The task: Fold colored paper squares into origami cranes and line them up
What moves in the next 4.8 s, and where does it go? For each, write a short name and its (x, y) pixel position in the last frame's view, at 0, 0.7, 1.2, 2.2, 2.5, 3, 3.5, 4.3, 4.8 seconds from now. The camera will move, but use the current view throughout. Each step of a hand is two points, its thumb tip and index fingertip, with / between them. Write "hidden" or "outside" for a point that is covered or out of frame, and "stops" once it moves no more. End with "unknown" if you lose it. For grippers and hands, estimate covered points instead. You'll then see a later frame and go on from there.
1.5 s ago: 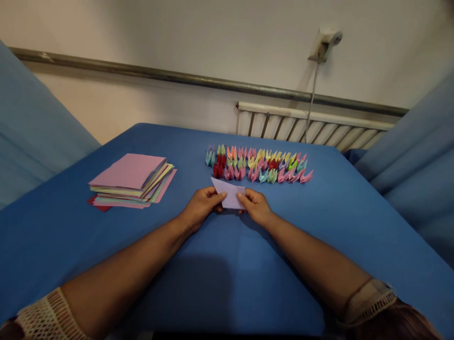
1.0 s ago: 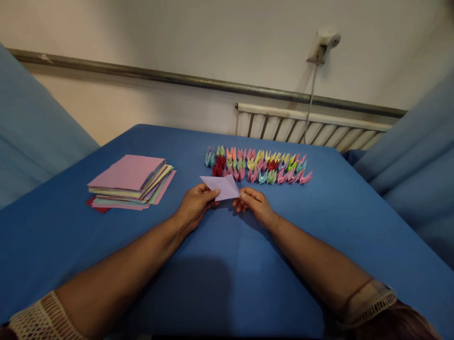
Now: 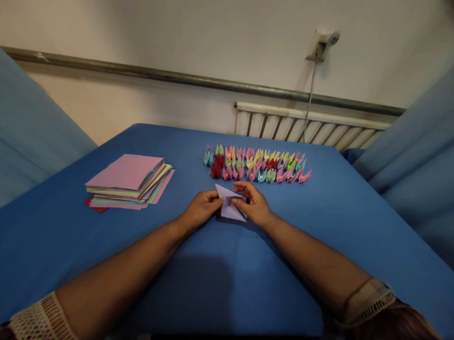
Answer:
lavender folded origami paper: (230, 203) (226, 204) (225, 206) (224, 207) (223, 207) (223, 211) (226, 201) stops
left hand: (231, 199)/(231, 202) (228, 197)/(229, 198) (228, 196)/(229, 202) (222, 191)/(224, 188) (219, 188)/(220, 194) (223, 191)/(220, 190) (217, 185)/(226, 191) (231, 197)/(226, 201) (232, 200)/(229, 201)
right hand: (231, 202)/(234, 188) (231, 203)/(230, 200) (228, 202)/(233, 204) (229, 204)/(233, 208) (228, 205)/(233, 209) (228, 207)/(234, 210) (232, 200)/(236, 205) (231, 201)/(237, 208) (229, 204)/(235, 211)

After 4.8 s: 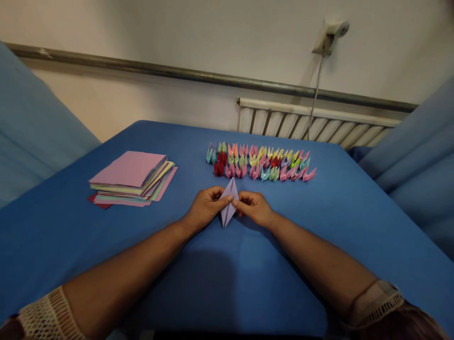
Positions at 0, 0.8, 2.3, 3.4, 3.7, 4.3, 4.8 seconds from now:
right hand: (231, 202)/(237, 209) (240, 187)/(243, 199) (247, 198)/(245, 192) (250, 208)/(244, 199) (249, 208)/(245, 194) (249, 211)/(243, 199) (248, 215)/(241, 202)

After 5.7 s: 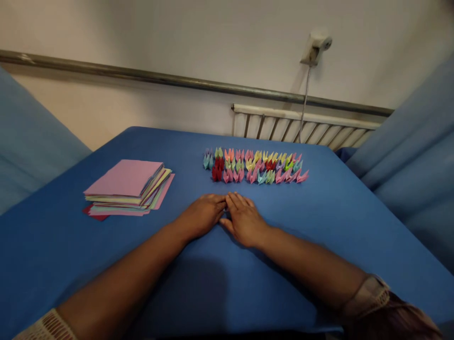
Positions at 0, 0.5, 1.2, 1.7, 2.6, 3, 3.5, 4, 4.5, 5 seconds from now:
left hand: (224, 213)/(233, 206) (221, 209)/(225, 205) (222, 207)/(223, 208) (220, 206)/(220, 207) (221, 206)/(220, 208) (224, 209)/(220, 207) (222, 208)/(218, 208) (225, 201)/(226, 195) (224, 202)/(226, 194) (223, 202)/(225, 202)
right hand: (224, 219)/(227, 197) (226, 220)/(225, 202) (232, 206)/(234, 209) (233, 211)/(231, 209) (233, 218)/(225, 209) (233, 218)/(226, 210) (242, 212)/(237, 212) (236, 218)/(226, 208) stops

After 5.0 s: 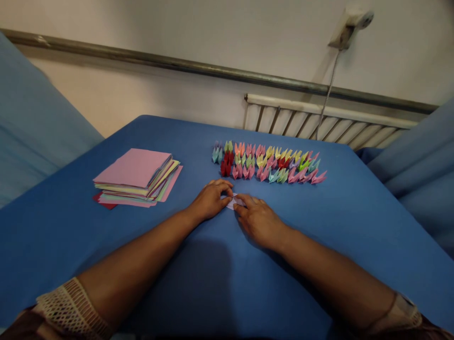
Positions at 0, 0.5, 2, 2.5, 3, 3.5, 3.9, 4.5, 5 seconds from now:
left hand: (231, 199)/(232, 198) (231, 197)/(232, 197) (229, 200)/(234, 202) (230, 201)/(233, 200) (230, 196)/(233, 195) (233, 198)/(235, 199) (229, 198)/(232, 199) (232, 206)/(235, 204) (234, 206)/(235, 207)
right hand: (240, 216)/(232, 206) (240, 218)/(232, 206) (240, 219)/(233, 205) (240, 219)/(234, 208) (240, 220)/(235, 207) (239, 220)/(234, 208) (240, 220)/(234, 208) (242, 215)/(235, 207) (241, 206)/(237, 205)

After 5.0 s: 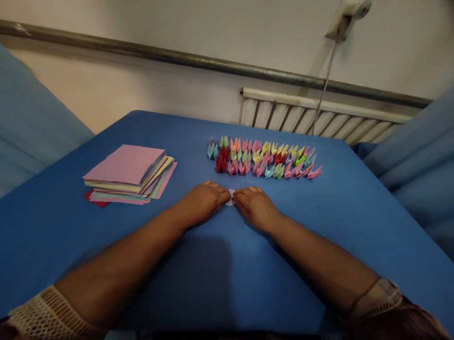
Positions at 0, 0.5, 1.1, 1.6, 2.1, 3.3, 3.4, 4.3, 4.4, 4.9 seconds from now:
lavender folded origami paper: (231, 197) (231, 197) (231, 197) (230, 197) (232, 197) (229, 199) (228, 195) (225, 190) stops
left hand: (229, 203)/(231, 203) (228, 199)/(230, 201) (227, 192)/(228, 193) (229, 193)/(229, 189) (228, 195)/(230, 187) (229, 196)/(230, 193) (227, 192)/(228, 191) (220, 192)/(219, 195) stops
right hand: (236, 203)/(232, 201) (237, 198)/(236, 199) (238, 193)/(236, 194) (235, 195)/(237, 193) (242, 193)/(238, 190) (228, 196)/(232, 195) (229, 191)/(230, 191) (231, 192)/(231, 193) (231, 192)/(231, 193) (233, 189)/(233, 190)

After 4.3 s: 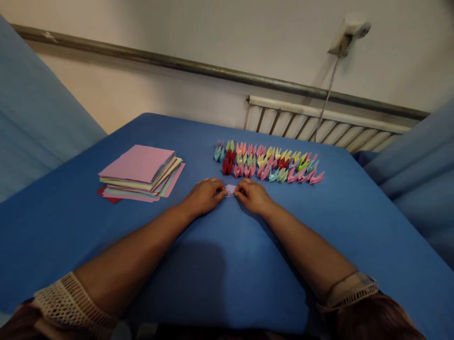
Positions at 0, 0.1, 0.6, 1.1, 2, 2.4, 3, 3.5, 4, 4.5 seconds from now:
left hand: (226, 193)/(225, 195) (226, 192)/(225, 196) (227, 193)/(225, 195) (231, 192)/(224, 194) (223, 191)/(221, 190) (227, 189)/(228, 185) (223, 190)/(225, 190) (231, 196)/(234, 195) (231, 194)/(230, 195) (230, 191)/(231, 190)
right hand: (236, 193)/(236, 194) (236, 193)/(236, 194) (238, 191)/(238, 191) (241, 191)/(238, 190) (237, 202)/(230, 195) stops

